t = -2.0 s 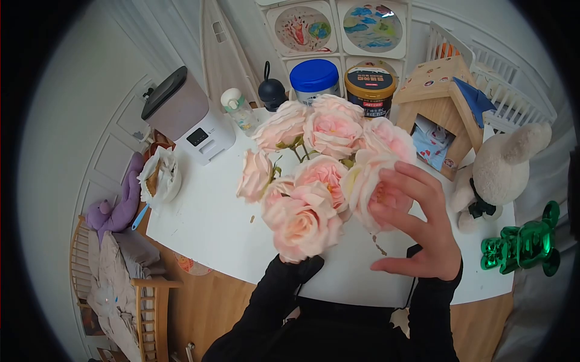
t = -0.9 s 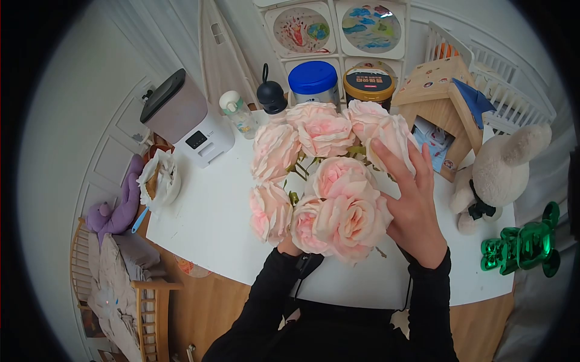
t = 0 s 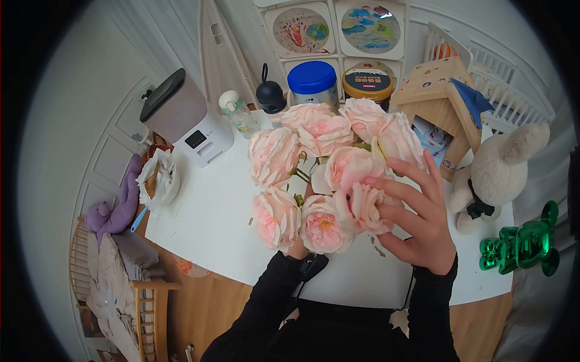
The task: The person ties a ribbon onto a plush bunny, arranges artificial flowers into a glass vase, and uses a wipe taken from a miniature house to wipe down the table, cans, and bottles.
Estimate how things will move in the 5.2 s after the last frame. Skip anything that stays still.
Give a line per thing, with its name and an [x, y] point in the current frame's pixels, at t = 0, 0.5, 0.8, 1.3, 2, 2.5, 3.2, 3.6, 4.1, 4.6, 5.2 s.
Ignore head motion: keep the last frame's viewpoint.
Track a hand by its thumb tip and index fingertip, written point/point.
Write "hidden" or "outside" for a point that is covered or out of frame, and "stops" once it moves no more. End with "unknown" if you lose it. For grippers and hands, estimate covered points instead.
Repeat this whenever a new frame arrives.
bunch of pink artificial roses: [328, 175] [328, 174] [315, 165] [315, 166] [320, 167] [323, 164] [216, 159] [182, 160] [159, 163] [150, 172] [146, 175]
clear glass vase: hidden hidden hidden hidden hidden hidden hidden [236, 196] [206, 189] [196, 197] [191, 201]
left hand: [306, 203]/[325, 192] [295, 204]/[317, 191] [300, 219]/[323, 204] [282, 204]/[286, 190] [290, 217]/[295, 206] unknown
right hand: [379, 228]/[377, 214] [399, 226]/[399, 203] [414, 211]/[414, 192] [416, 200]/[415, 186] [342, 203]/[336, 180] [340, 212]/[332, 187] [343, 228]/[338, 203] [355, 242]/[346, 227] [356, 238]/[348, 231] [355, 236]/[350, 232] [358, 234]/[353, 232]

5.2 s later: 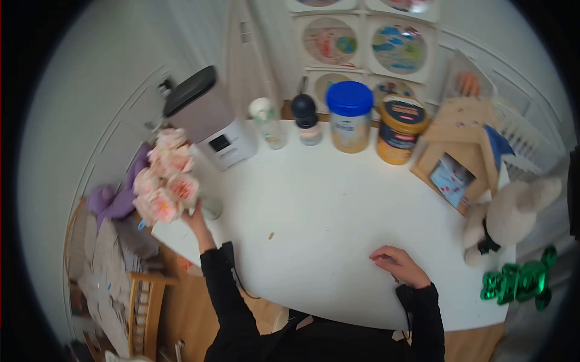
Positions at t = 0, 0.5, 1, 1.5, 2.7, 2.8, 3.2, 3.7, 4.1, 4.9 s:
white wet wipe: hidden hidden hidden hidden hidden hidden [372, 243] [374, 262] [367, 254] [373, 248]
left hand: [200, 200]/[181, 197] [357, 227]/[360, 215] [359, 239]/[366, 240] [362, 240]/[367, 242] [363, 246]/[368, 246] [363, 247]/[368, 246] [367, 248]/[372, 232] [366, 263]/[369, 257] [363, 248]/[364, 245] [362, 239]/[363, 239]
right hand: [379, 262]/[375, 259] [382, 264]/[379, 260] [495, 252]/[499, 249] [487, 252]/[500, 249] [456, 168]/[458, 158] [453, 171]/[452, 163] [382, 251]/[380, 244] [373, 248]/[375, 246] [369, 251]/[373, 245] [377, 247]/[379, 237]

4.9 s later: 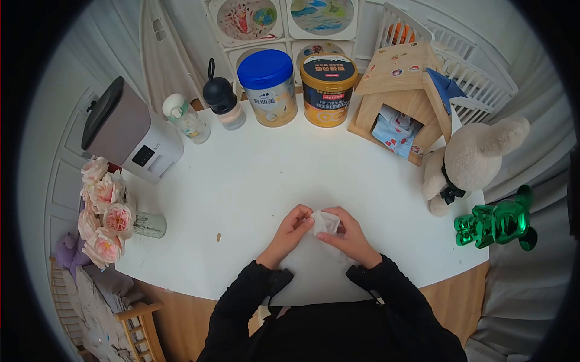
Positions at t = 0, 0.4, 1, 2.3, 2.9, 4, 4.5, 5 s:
white wet wipe: [325, 224] [308, 234] [285, 215] [223, 172] [181, 246] [205, 179] [182, 185] [262, 175]
left hand: [310, 217]/[312, 217] [299, 212]/[303, 205] [267, 203]/[268, 190] [232, 177]/[223, 158] [192, 247]/[176, 231] [215, 179]/[204, 165] [187, 179]/[170, 177] [278, 183]/[263, 160]
right hand: [329, 222]/[328, 211] [321, 224]/[318, 223] [336, 215]/[332, 226] [318, 254]/[320, 256] [312, 263]/[314, 263] [318, 263]/[315, 262] [317, 271]/[315, 268] [317, 265]/[316, 263]

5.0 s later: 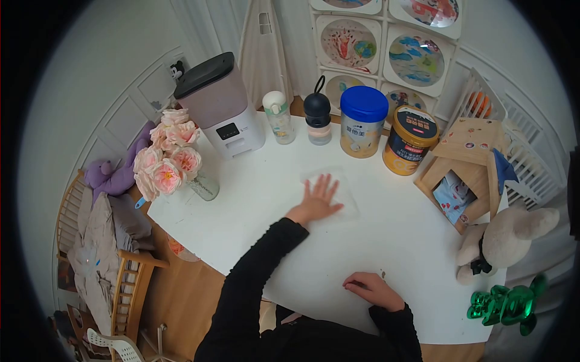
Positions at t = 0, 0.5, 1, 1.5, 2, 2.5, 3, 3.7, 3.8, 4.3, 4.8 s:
white wet wipe: [329, 194] [325, 195] [322, 197] [367, 316] [432, 328] [372, 318] [445, 334] [443, 330] [447, 336] [467, 333] [469, 332]
right hand: [348, 286]/[347, 285] [355, 278]/[351, 281] [356, 275]/[353, 268] [369, 314]/[381, 295] [421, 327]/[440, 316] [354, 325]/[372, 306] [437, 325]/[456, 321] [428, 332]/[450, 316] [435, 334]/[457, 321] [471, 316]/[483, 313] [478, 313]/[482, 309]

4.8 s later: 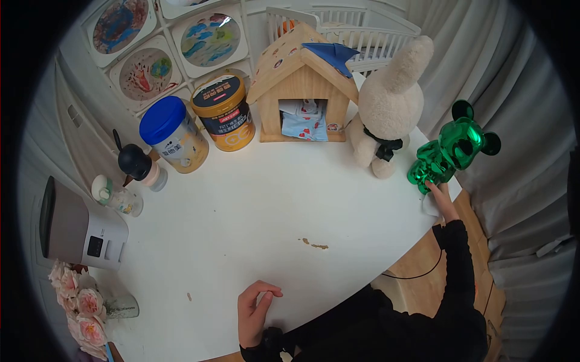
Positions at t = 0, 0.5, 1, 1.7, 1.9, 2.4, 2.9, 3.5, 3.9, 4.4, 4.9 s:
white wet wipe: [438, 201] [410, 229] [292, 181] [285, 251] [289, 249] [290, 252] [266, 204] [245, 227] [272, 265] [253, 217] [249, 279]
gold can with dark lid: [225, 113] [225, 113] [225, 113] [226, 113] [224, 115] [228, 151] [266, 231] [271, 236] [276, 228] stops
left hand: [270, 293]/[278, 292] [272, 289]/[278, 287] [266, 289]/[274, 288] [234, 129]/[219, 101] [238, 112]/[219, 87] [239, 161]/[218, 131] [288, 281]/[221, 233] [291, 285]/[219, 223] [226, 229]/[249, 209] [290, 286]/[221, 222] [288, 283]/[226, 222]
right hand: [428, 182]/[429, 176] [400, 234]/[414, 207] [291, 204]/[275, 180] [290, 270]/[262, 268] [293, 268]/[266, 269] [287, 263]/[279, 268] [283, 226]/[261, 203] [266, 257]/[236, 229] [284, 307]/[243, 297] [273, 234]/[250, 214] [277, 281]/[249, 276]

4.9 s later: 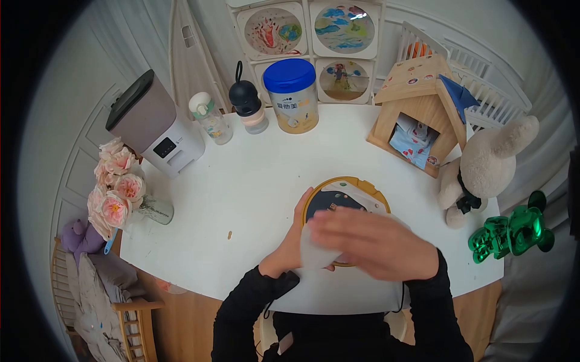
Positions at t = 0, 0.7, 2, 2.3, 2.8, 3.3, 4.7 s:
white wet wipe: [324, 243] [378, 190] [351, 186] [380, 196] [369, 187] [339, 182] [348, 190]
right hand: [346, 257]/[327, 240] [384, 206]/[371, 187] [366, 218]/[358, 193] [394, 216]/[388, 202] [382, 206]/[378, 195] [350, 231]/[340, 192] [333, 248]/[327, 200]

